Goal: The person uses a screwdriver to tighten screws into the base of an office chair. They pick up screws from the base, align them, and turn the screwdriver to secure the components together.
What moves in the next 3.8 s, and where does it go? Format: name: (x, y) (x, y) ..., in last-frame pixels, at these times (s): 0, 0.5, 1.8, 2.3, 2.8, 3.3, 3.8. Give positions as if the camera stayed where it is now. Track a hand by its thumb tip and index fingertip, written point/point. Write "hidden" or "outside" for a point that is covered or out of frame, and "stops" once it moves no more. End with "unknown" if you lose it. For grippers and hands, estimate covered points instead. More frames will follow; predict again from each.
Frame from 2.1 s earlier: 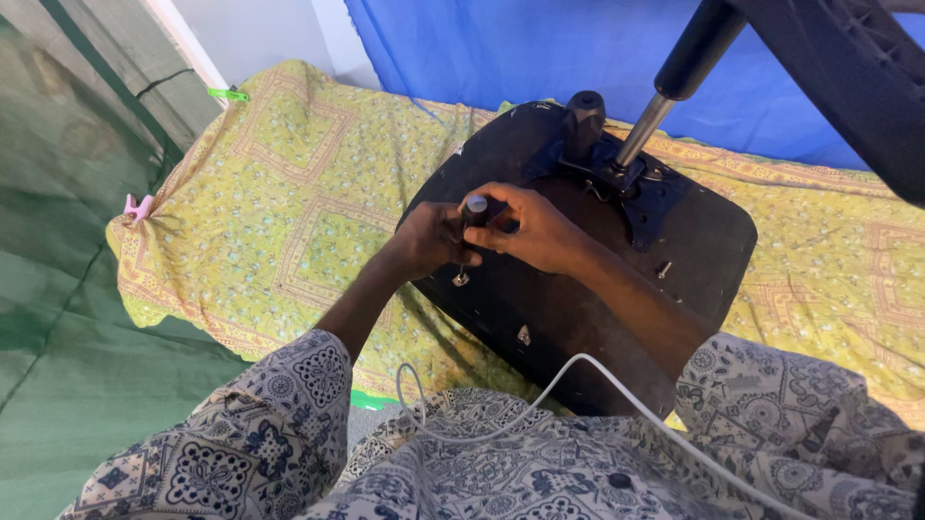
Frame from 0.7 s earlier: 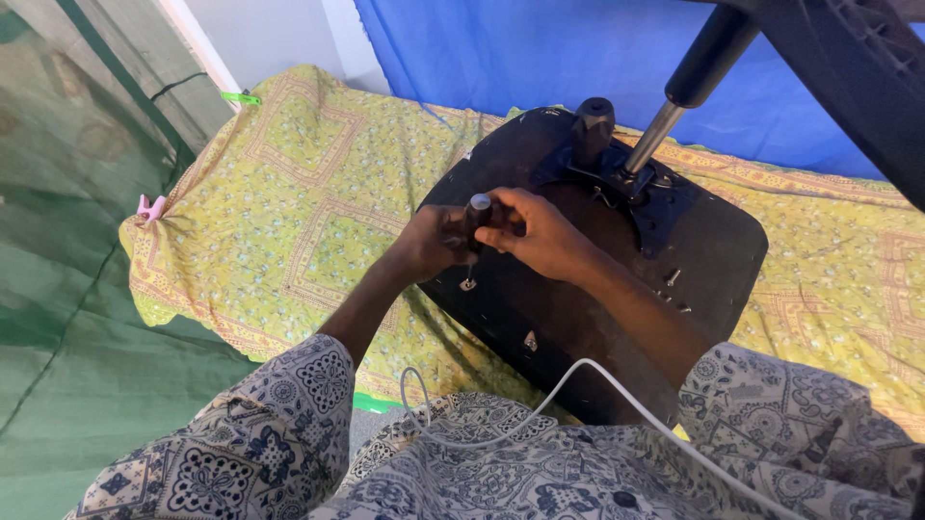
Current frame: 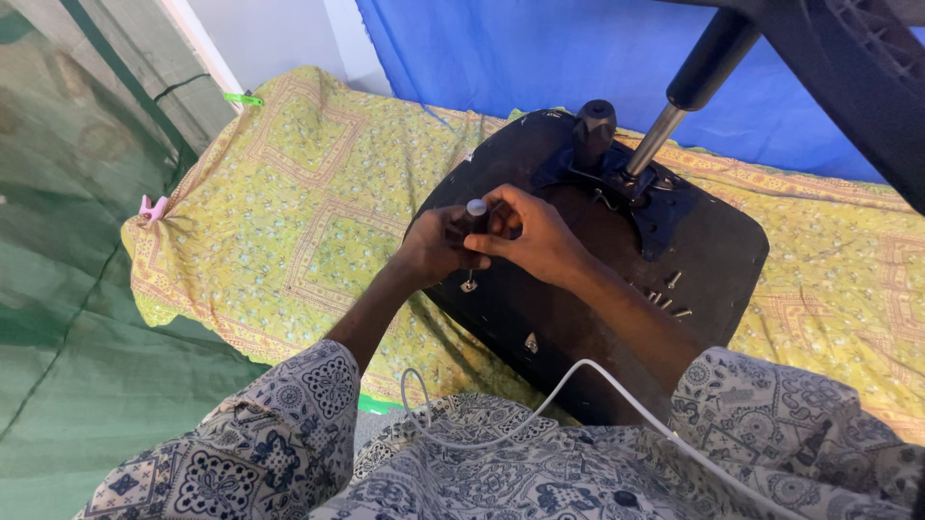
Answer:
left hand: (482, 263)/(486, 227) (481, 261)/(485, 228) (484, 231)/(495, 218) (482, 252)/(492, 216) (481, 258)/(488, 230) (482, 255)/(492, 214) (485, 251)/(490, 224)

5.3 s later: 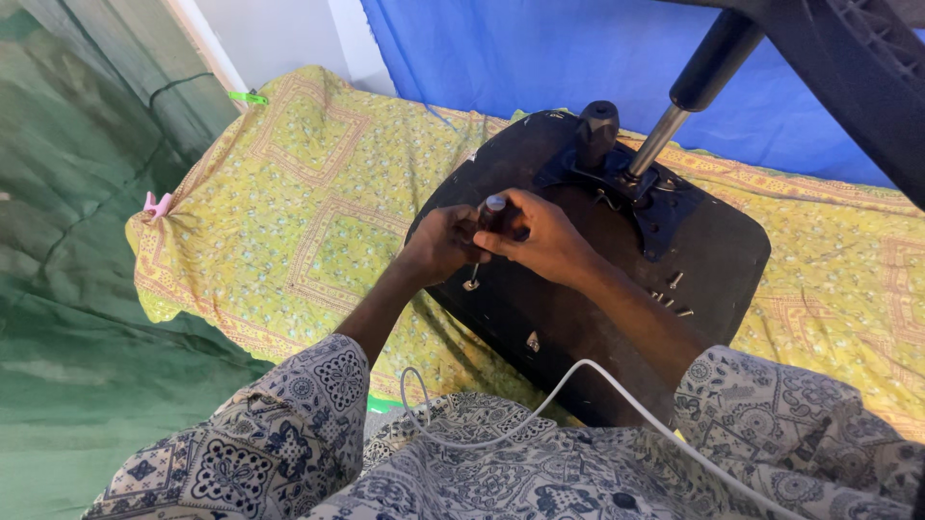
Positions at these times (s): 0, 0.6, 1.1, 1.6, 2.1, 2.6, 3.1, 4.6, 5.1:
left hand: (488, 259)/(489, 230) (486, 257)/(492, 231) (488, 263)/(487, 229) (488, 263)/(489, 233) (490, 265)/(485, 235) (492, 262)/(490, 237) (485, 264)/(491, 239) (494, 258)/(491, 204) (490, 261)/(477, 198)

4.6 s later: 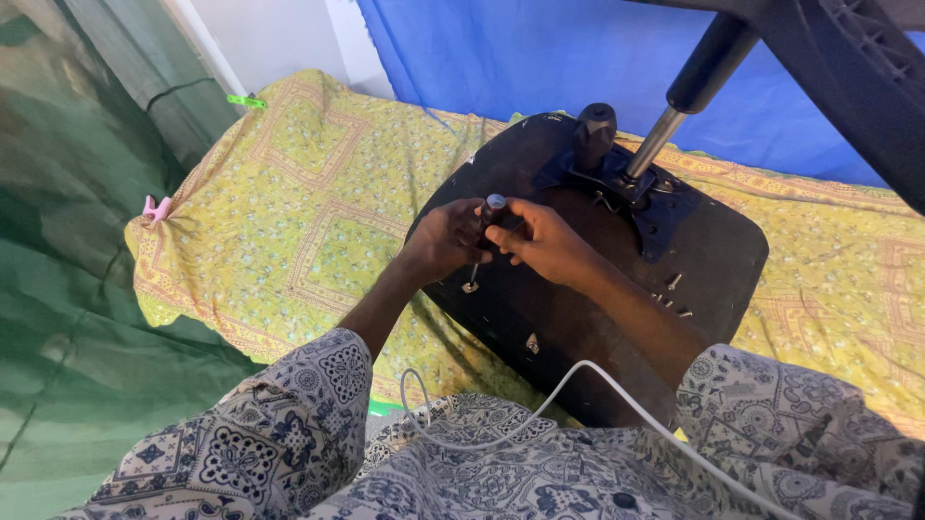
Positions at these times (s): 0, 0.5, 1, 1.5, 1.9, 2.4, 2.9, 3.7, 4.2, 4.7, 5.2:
left hand: (493, 260)/(489, 206) (489, 263)/(475, 201) (489, 264)/(497, 211) (489, 265)/(493, 224) (484, 268)/(488, 232) (487, 265)/(485, 240) (490, 259)/(493, 236) (494, 268)/(488, 223) (489, 267)/(484, 226) (490, 268)/(483, 239) (491, 268)/(488, 231)

